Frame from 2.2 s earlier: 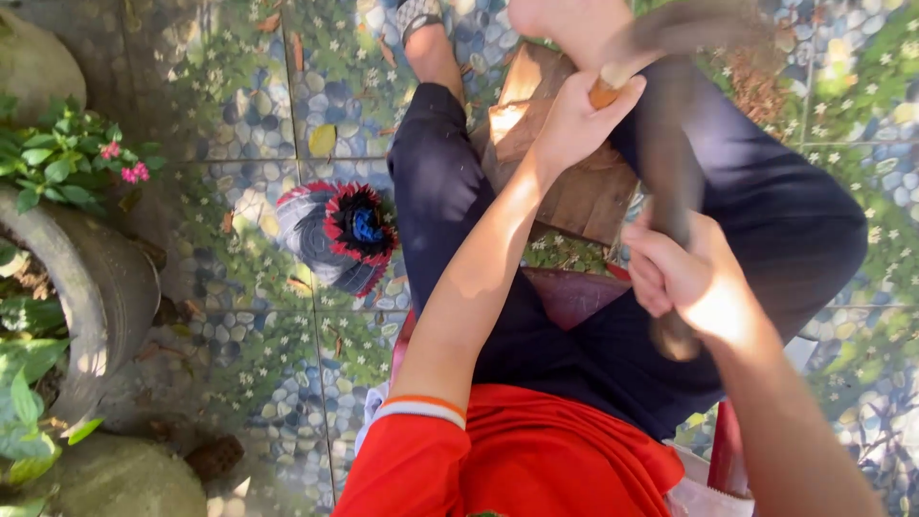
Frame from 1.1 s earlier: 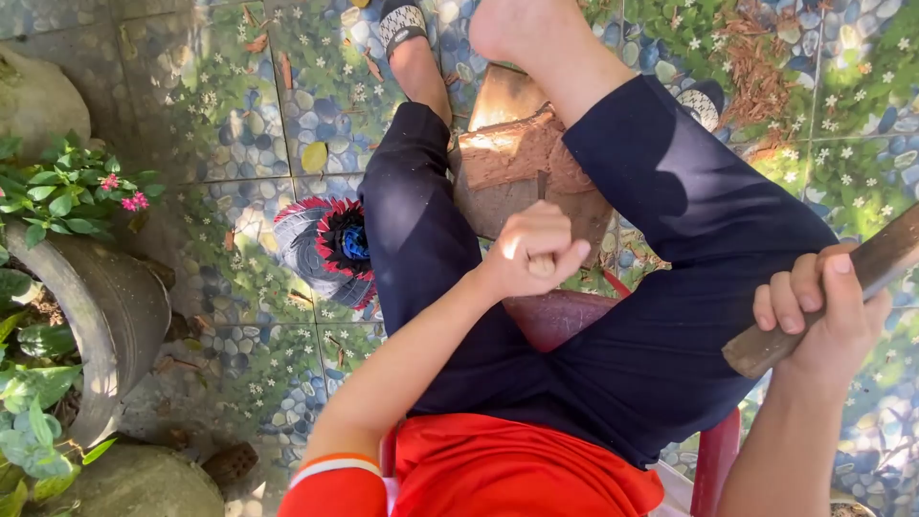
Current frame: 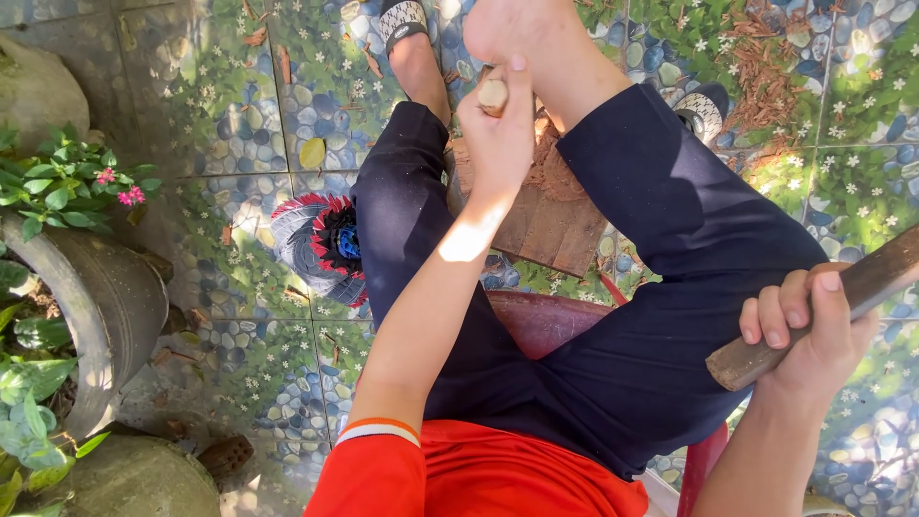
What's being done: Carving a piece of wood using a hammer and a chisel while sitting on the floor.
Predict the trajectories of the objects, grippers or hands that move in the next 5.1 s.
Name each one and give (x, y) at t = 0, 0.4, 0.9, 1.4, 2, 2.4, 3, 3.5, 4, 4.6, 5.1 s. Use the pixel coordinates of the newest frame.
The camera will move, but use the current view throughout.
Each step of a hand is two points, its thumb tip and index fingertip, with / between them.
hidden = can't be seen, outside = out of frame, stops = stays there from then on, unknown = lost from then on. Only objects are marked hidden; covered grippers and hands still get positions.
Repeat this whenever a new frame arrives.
claw hammer with wooden handle: (885, 273) (886, 269) (878, 269) (784, 205) (844, 254) (650, 161) (633, 178) (757, 451) (619, 218) (680, 198) (689, 184)
chisel with wooden handle: (494, 101) (486, 96) (496, 99) (547, 112) (557, 102) (550, 106) (553, 117) (553, 117) (571, 120) (563, 125) (560, 127)
left hand: (520, 60)/(497, 118) (512, 55)/(493, 115) (527, 63)/(505, 116) (590, 93)/(542, 127) (592, 88)/(547, 125) (587, 100)/(543, 134) (591, 99)/(548, 135) (584, 104)/(544, 135) (600, 110)/(558, 135) (594, 112)/(554, 134) (593, 118)/(550, 141)
right hand: (821, 271)/(810, 298) (819, 268)/(809, 299) (818, 266)/(807, 296) (703, 290)/(710, 315) (713, 301)/(718, 305) (604, 252)/(638, 290) (596, 260)/(624, 294) (756, 320)/(778, 360) (597, 280)/(634, 319) (625, 276)/(650, 304) unknown

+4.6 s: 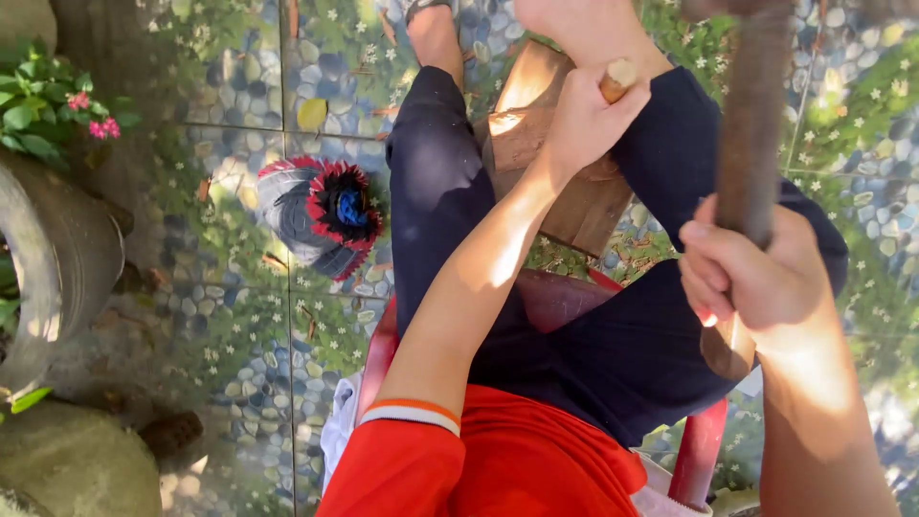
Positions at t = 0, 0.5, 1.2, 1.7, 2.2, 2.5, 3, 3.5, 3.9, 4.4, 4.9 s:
claw hammer with wooden handle: (751, 144) (759, 132) (771, 115) (850, 181) (823, 156) (820, 159) (815, 174) (833, 134) (794, 183) (846, 249) (701, 201)
chisel with wooden handle: (612, 86) (613, 85) (601, 73) (594, 41) (619, 16) (611, 7) (588, 13) (592, 71) (626, 84) (631, 106) (633, 101)
left hand: (643, 77)/(602, 94) (646, 79)/(602, 97) (635, 63)/(585, 92) (620, 36)/(586, 64) outside/(615, 31) outside/(609, 19) outside/(589, 9) (645, 54)/(597, 90) (671, 69)/(611, 97) (665, 104)/(631, 125) (670, 101)/(621, 113)

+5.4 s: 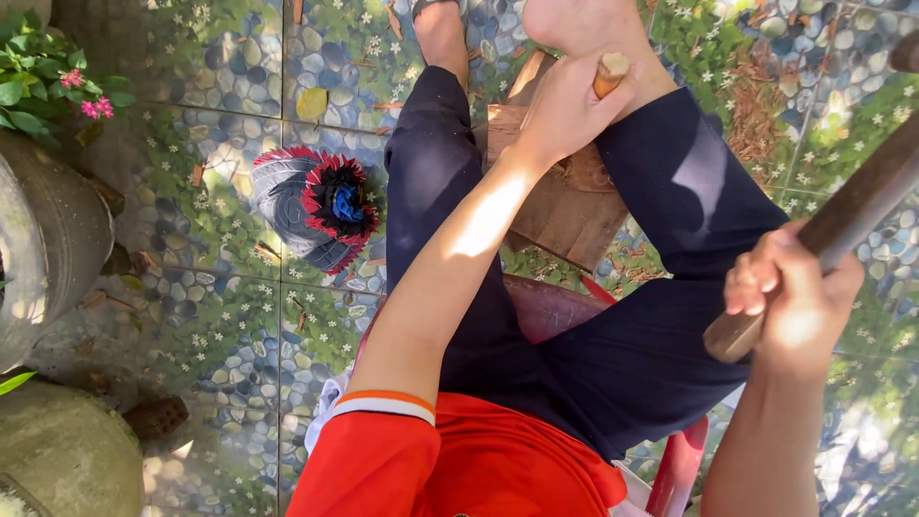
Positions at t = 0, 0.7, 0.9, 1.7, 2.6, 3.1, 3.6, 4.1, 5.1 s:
claw hammer with wooden handle: (859, 201) (816, 186) (826, 178) (828, 181) (822, 180) (692, 247) (632, 274) (728, 326) (727, 371)
chisel with wooden handle: (606, 80) (594, 71) (570, 121) (511, 131) (526, 127) (580, 157) (574, 165) (611, 161) (656, 192)
left hand: (633, 64)/(594, 84) (619, 51)/(595, 69) (613, 105)/(564, 134) (551, 101)/(527, 157) (566, 97)/(529, 144) (609, 134)/(571, 168) (608, 140)/(574, 171) (633, 150)/(625, 151) (672, 175)/(664, 175)
right hand: (775, 238)/(780, 244) (757, 210)/(758, 218) (759, 207)/(759, 218) (755, 203)/(754, 219) (753, 208)/(755, 220) (624, 315)/(633, 335) (596, 339)/(615, 358) (655, 364)/(657, 346) (782, 308)/(782, 334)

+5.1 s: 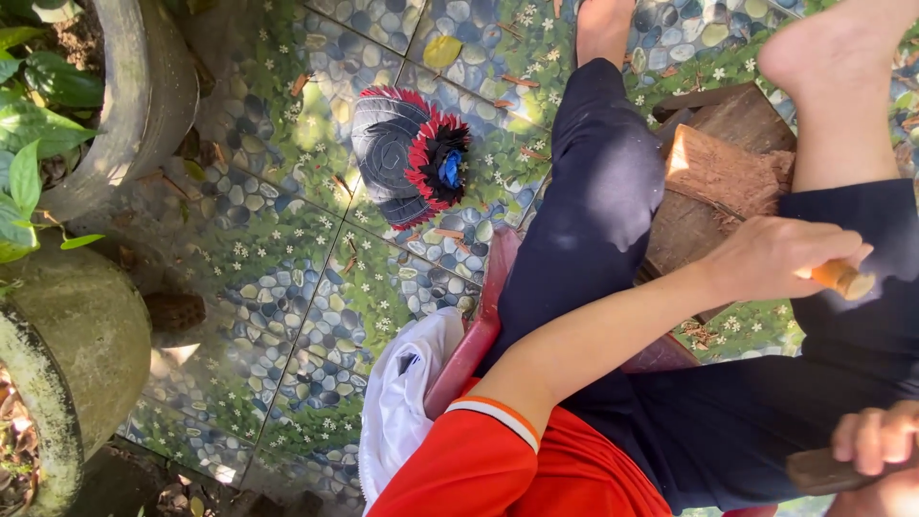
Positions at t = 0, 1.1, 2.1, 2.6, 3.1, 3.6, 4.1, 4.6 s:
claw hammer with wooden handle: (826, 468) outside outside outside outside outside outside outside
chisel with wooden handle: (821, 273) (822, 219) (905, 212) (915, 184) (910, 131) (801, 113) (804, 191) (764, 274)
left hand: (846, 262)/(842, 260) (870, 217)/(805, 222) outside/(890, 209) outside/(904, 185) outside/(910, 124) (861, 87)/(845, 67) (835, 200)/(833, 187) (780, 256)/(804, 263)
right hand: (917, 430)/(902, 453) (842, 412)/(841, 429) outside outside outside outside outside outside

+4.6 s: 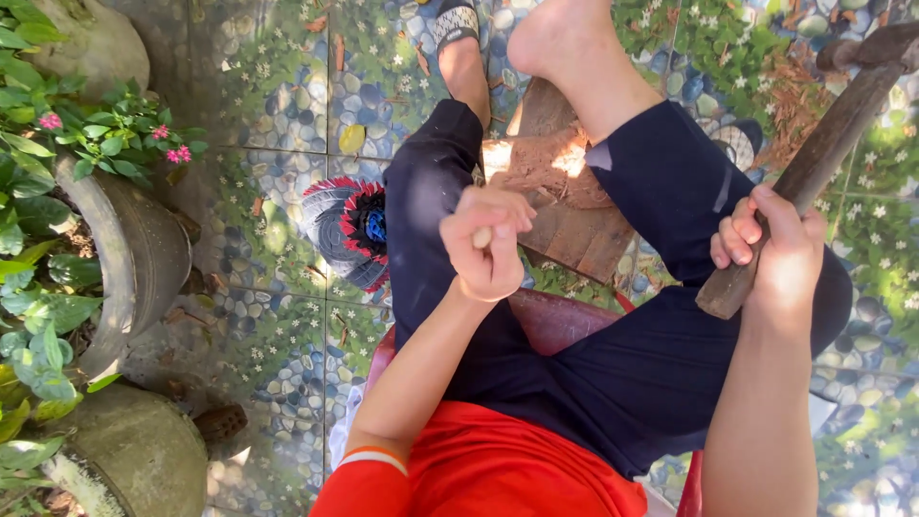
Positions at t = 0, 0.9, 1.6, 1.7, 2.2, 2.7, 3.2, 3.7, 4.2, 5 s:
chisel with wooden handle: (485, 234) (470, 215) (450, 184) (448, 181) (471, 196) (477, 196) (483, 220) (485, 225) (484, 242) (483, 195)
left hand: (500, 216)/(502, 216) (560, 197)/(528, 136) (527, 190)/(529, 139) (507, 171)/(527, 140) (544, 176)/(546, 173) (548, 187)/(542, 195) (534, 217)/(545, 185) (528, 219)/(545, 186) (522, 236)/(535, 210) (541, 174)/(548, 169)

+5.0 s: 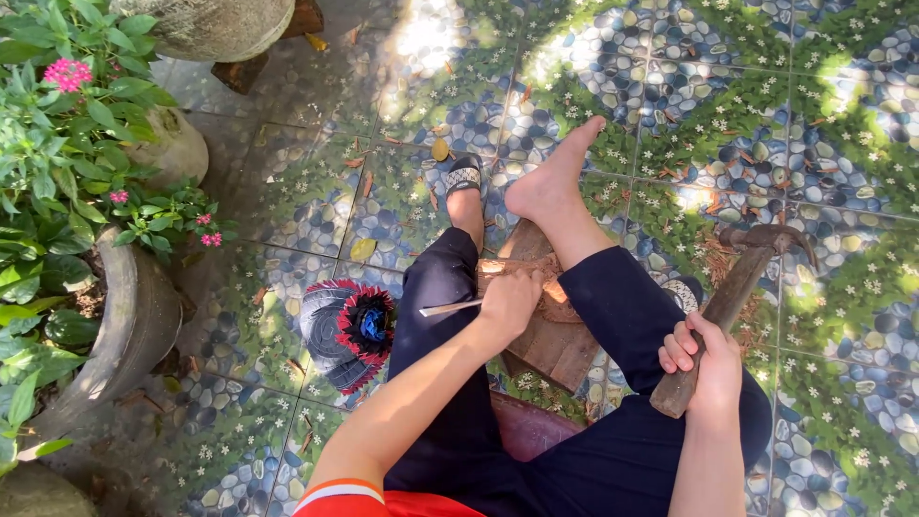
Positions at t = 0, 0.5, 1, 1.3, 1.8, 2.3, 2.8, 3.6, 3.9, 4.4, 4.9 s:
chisel with wooden handle: (474, 303) (486, 315) (483, 318) (473, 323) (450, 328) (437, 316) (447, 315) (453, 316) (461, 330) (467, 300) (477, 307)
left hand: (524, 291)/(530, 288) (539, 308)/(541, 301) (535, 314)/(534, 307) (524, 311)/(526, 304) (496, 310)/(510, 299) (482, 312)/(509, 290) (522, 315)/(498, 310) (528, 326)/(511, 319) (544, 352)/(544, 330) (511, 300)/(534, 279) (544, 297)/(544, 300)
right hand: (692, 316)/(693, 330) (691, 315)/(692, 330) (691, 317)/(692, 329) (689, 318)/(692, 331) (693, 319)/(701, 337) (693, 318)/(703, 342) (693, 315)/(702, 336) (695, 315)/(697, 333) (694, 316)/(700, 334) (691, 318)/(698, 334) (694, 322)/(710, 345)

